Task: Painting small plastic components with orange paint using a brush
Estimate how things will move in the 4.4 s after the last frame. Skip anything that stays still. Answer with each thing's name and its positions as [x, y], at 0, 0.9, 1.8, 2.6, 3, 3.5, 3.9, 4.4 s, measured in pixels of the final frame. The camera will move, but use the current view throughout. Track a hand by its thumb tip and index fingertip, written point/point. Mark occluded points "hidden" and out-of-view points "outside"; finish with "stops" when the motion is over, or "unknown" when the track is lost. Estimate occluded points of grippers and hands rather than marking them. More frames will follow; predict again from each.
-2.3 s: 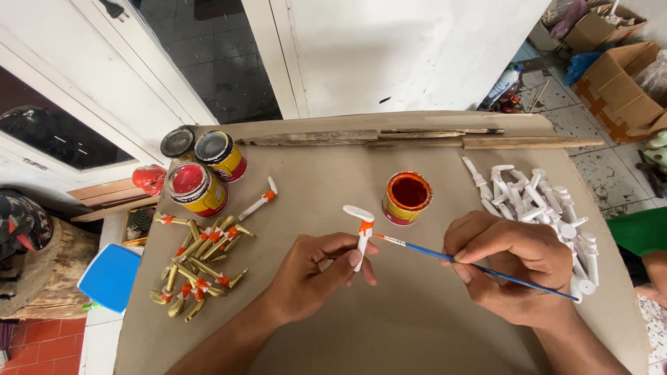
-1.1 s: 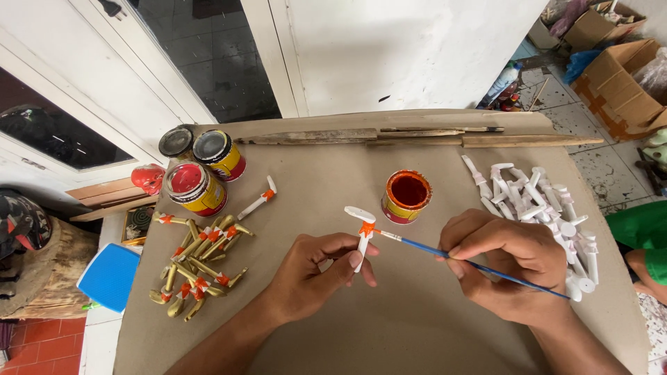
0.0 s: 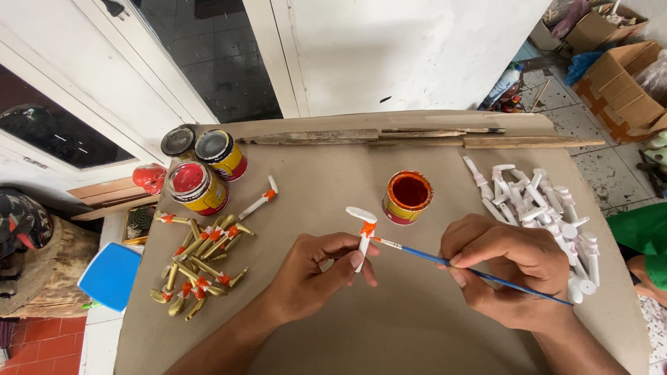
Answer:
white plastic leg piece with orange band: [366, 236] [362, 226] stops
blue-handled paintbrush: [471, 271] [490, 266] [515, 260] [509, 267] [510, 268] [509, 269] [500, 270] [495, 267]
left hand: [363, 256]/[380, 255] [363, 247]/[364, 247] [339, 236]/[348, 224] [340, 235]/[344, 233] [339, 242]/[345, 241] [344, 243]/[341, 241] [334, 235]/[350, 226] [343, 236]/[347, 229]
right hand: [450, 271]/[457, 264] [471, 267]/[479, 261] [508, 265]/[513, 260] [494, 270]/[503, 263] [497, 271]/[503, 264] [495, 272]/[502, 265] [486, 273]/[470, 258] [475, 267]/[464, 259]

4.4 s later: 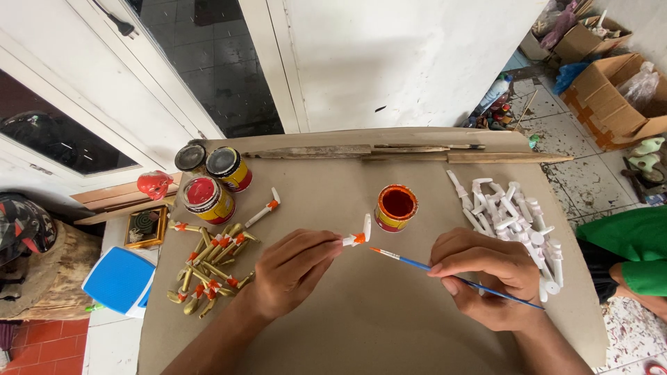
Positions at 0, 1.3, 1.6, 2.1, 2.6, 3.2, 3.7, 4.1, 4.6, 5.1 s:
white plastic leg piece with orange band: [354, 240] [358, 249] [358, 250] [357, 249] [358, 249] [359, 249] [360, 250] [361, 252] [362, 252] [360, 246]
blue-handled paintbrush: [456, 278] [444, 281] [442, 281] [446, 282] [447, 282] [448, 283] [446, 282] [443, 283] [449, 282] [454, 289]
right hand: [442, 278]/[433, 271] [424, 278]/[433, 278] [422, 280]/[428, 278] [424, 277]/[433, 278] [427, 278]/[435, 279] [424, 278]/[433, 279] [425, 278]/[432, 280] [422, 278]/[428, 278] [427, 276]/[434, 278] [436, 286]/[445, 286]

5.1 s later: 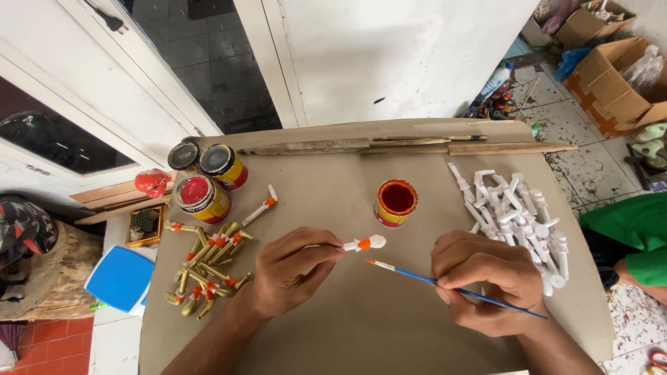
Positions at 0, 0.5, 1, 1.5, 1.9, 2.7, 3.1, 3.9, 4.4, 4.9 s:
blue-handled paintbrush: [456, 289] [459, 280] [459, 281] [450, 282] [446, 283] [446, 282] [448, 282] [449, 283] [444, 285] [444, 284]
right hand: [438, 285]/[447, 285] [439, 277]/[451, 275] [438, 278]/[449, 276] [427, 277]/[437, 277] [422, 275]/[432, 278] [423, 276]/[434, 278] [425, 274]/[434, 278] [427, 275]/[434, 277] [422, 277]/[431, 281] [421, 277]/[432, 281]

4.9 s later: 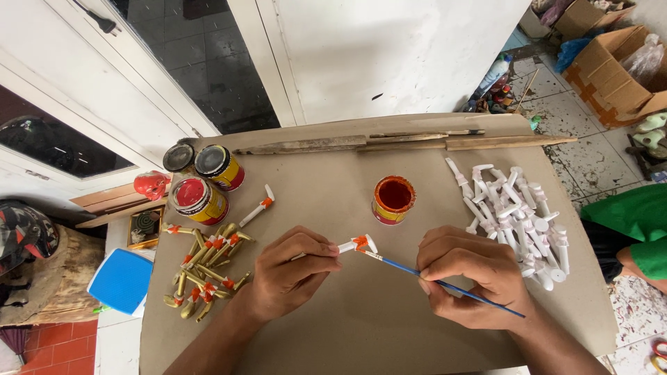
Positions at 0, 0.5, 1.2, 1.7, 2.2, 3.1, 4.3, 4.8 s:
white plastic leg piece with orange band: [354, 244] [354, 242] [353, 242] [354, 242] [353, 242] [354, 242] [344, 232] [345, 236]
blue-handled paintbrush: [441, 282] [450, 280] [438, 287] [435, 288] [438, 289] [439, 289] [454, 283] [446, 285]
left hand: [337, 261]/[340, 263] [341, 261]/[339, 264] [341, 264]/[339, 265] [341, 262]/[339, 265] [341, 263]/[339, 266] [342, 264]/[340, 264] [332, 248]/[329, 244] [331, 251]/[323, 244]
right hand: [418, 275]/[429, 279] [425, 272]/[435, 274] [414, 275]/[426, 280] [415, 276]/[429, 283] [416, 279]/[430, 284] [418, 278]/[433, 282] [438, 279]/[451, 275] [428, 276]/[441, 278]

